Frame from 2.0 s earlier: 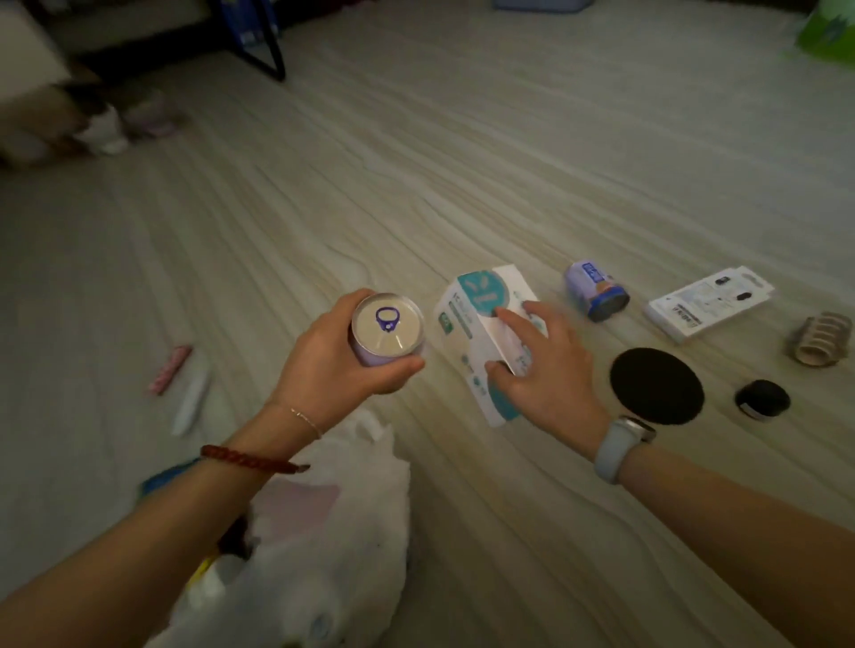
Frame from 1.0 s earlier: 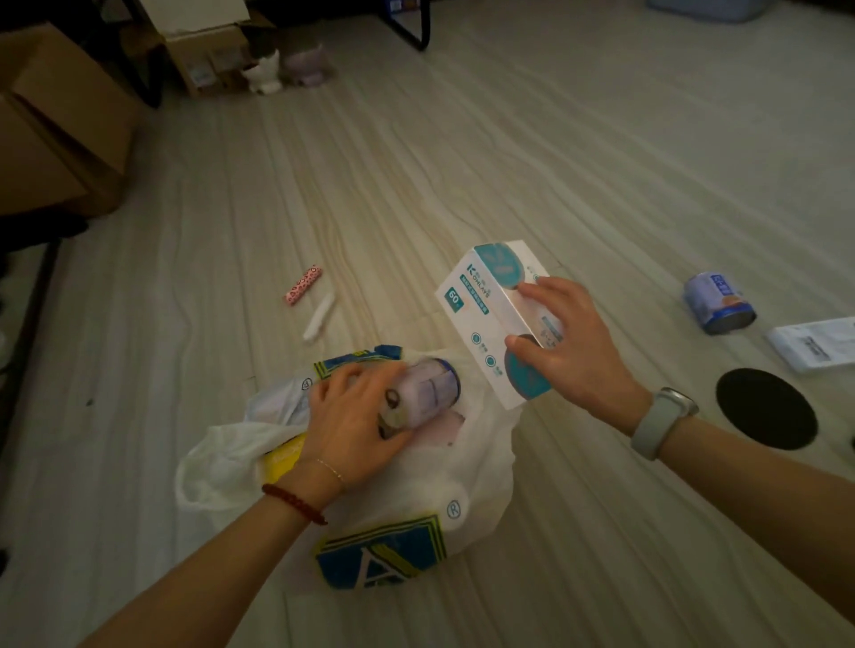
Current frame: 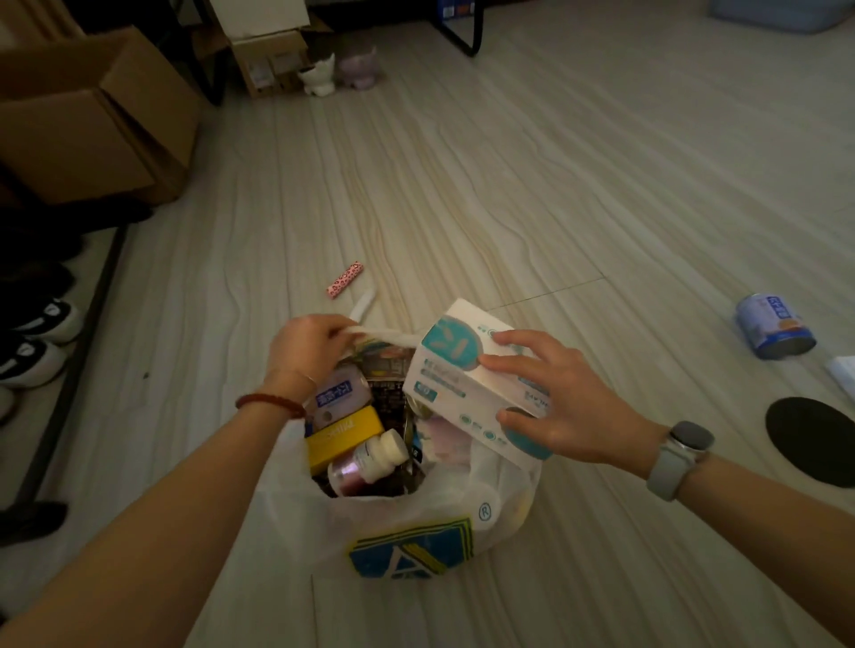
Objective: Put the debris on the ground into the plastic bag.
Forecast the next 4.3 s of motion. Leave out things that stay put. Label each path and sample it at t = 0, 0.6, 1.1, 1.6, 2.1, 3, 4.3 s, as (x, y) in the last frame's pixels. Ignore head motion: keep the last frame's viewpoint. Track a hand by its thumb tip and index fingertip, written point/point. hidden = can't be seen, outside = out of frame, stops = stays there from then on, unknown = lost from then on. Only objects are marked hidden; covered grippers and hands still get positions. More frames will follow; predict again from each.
white and teal box: (474, 381) (378, 413) stops
white plastic bag: (401, 488) (393, 475) (400, 455) (416, 446) (425, 465) (434, 461) (434, 461)
left hand: (355, 325)/(356, 322) (319, 307)/(317, 303) (252, 403)/(240, 426) (173, 275)/(203, 303) (248, 346)/(237, 349) unknown
right hand: (493, 413)/(478, 356) (416, 356)/(421, 300) (493, 316)/(496, 316) (550, 240)/(554, 239) (536, 324)/(525, 318) unknown

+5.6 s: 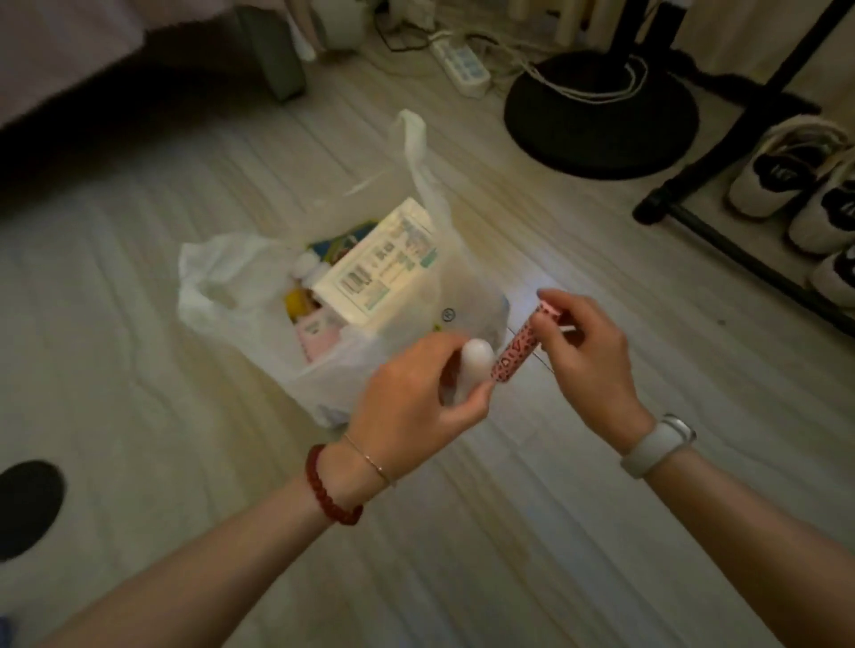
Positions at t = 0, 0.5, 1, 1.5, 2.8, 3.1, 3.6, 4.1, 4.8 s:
white plastic bag: (347, 301) (374, 335) (377, 315) (381, 325) (381, 325) (381, 325) (381, 325) (381, 325) (392, 315)
pink patterned tube: (524, 343) (316, 290) hidden hidden hidden hidden hidden hidden hidden
white tube: (473, 366) (287, 278) hidden hidden hidden hidden hidden hidden hidden
blue and lavender can: outside outside outside outside outside outside (129, 210) (253, 233) (272, 331)
black round mat: (27, 508) (27, 508) (27, 508) (27, 508) outside (85, 159) (310, 231) stops
left hand: (490, 376)/(472, 353) (292, 286)/(278, 264) (190, 307)/(186, 297) outside outside outside (177, 218)/(104, 144) (299, 278)/(223, 157) (141, 263)/(155, 289)
right hand: (535, 312)/(533, 291) (327, 255)/(317, 237) (287, 272)/(279, 248) outside outside (148, 124)/(103, 105) (342, 223)/(319, 201) (250, 217)/(252, 182) (289, 353)/(264, 314)

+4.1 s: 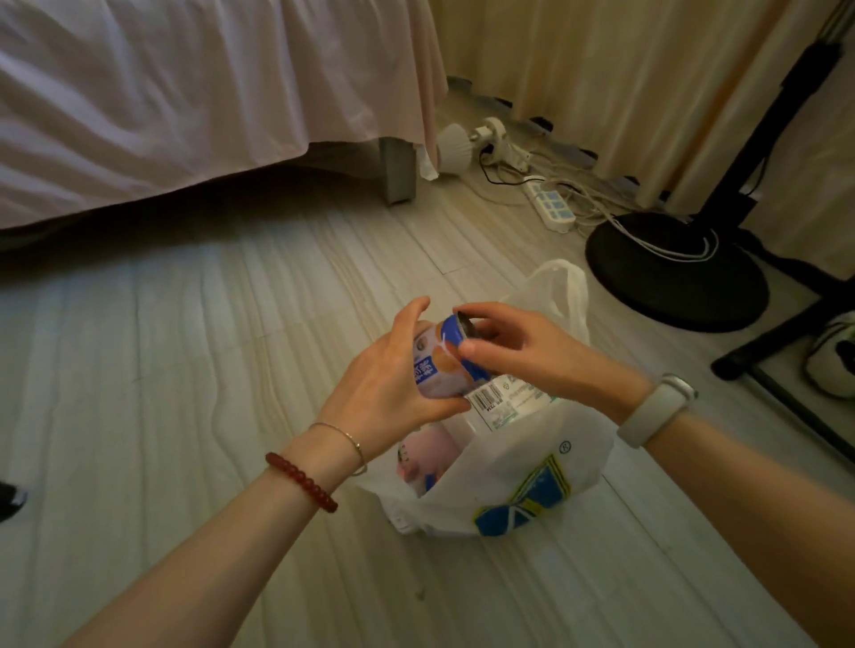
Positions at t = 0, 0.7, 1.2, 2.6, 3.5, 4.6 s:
white plastic bag: (494, 448) (481, 424) (496, 426) (506, 415) (506, 415) (482, 432)
blue and lavender can: (449, 355) (405, 432) (399, 444) stops
flat white package: outside outside outside outside (277, 425) (440, 378)
small black jar: (11, 501) (11, 501) (11, 501) (51, 522) (434, 381) hidden
left hand: (479, 402)/(434, 286) (327, 354)/(328, 378) (320, 379)/(326, 390) outside (238, 365)/(243, 352) (339, 343)/(338, 362)
right hand: (452, 342)/(444, 306) (416, 457)/(397, 412) (381, 375)/(364, 349) outside (411, 394)/(424, 359) (487, 364)/(456, 325)

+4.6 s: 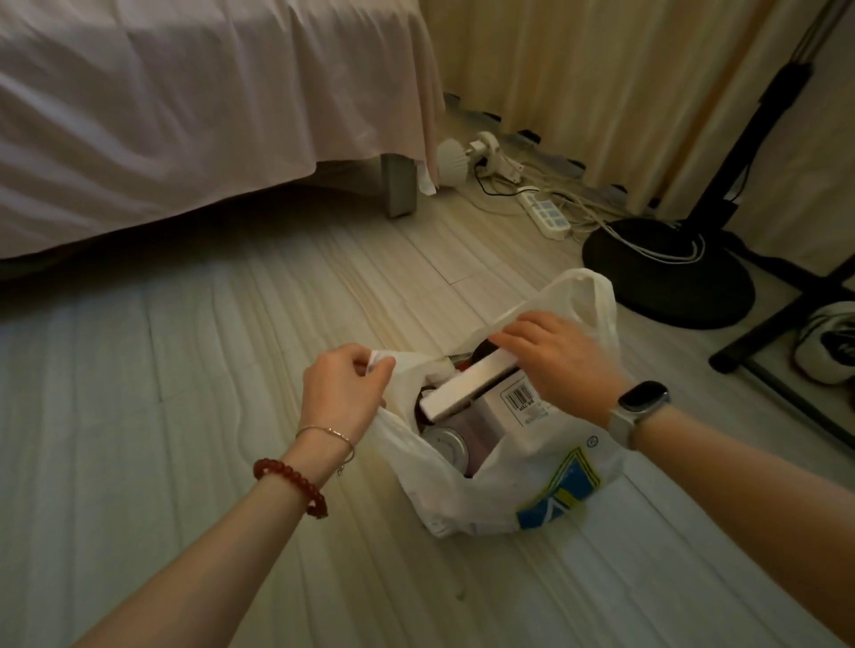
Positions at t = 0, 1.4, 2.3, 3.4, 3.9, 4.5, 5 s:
white plastic bag: (501, 434) hidden (389, 458) (489, 444) (512, 384) (565, 329) (635, 316)
flat white package: (470, 383) hidden (488, 377) stops
beige hair claw clip: hidden outside (158, 449) (483, 461) (487, 442) stops
left hand: (387, 354)/(387, 373) outside (197, 469)/(150, 391) (393, 393)/(393, 383) (401, 394)/(395, 398) (453, 358)/(445, 372) (531, 239)/(514, 265)
right hand: (520, 368)/(488, 333) (79, 615)/(114, 568) (194, 436)/(199, 399) (485, 453)/(481, 435) (555, 319)/(609, 284) (679, 345)/(662, 358) outside/(824, 435)

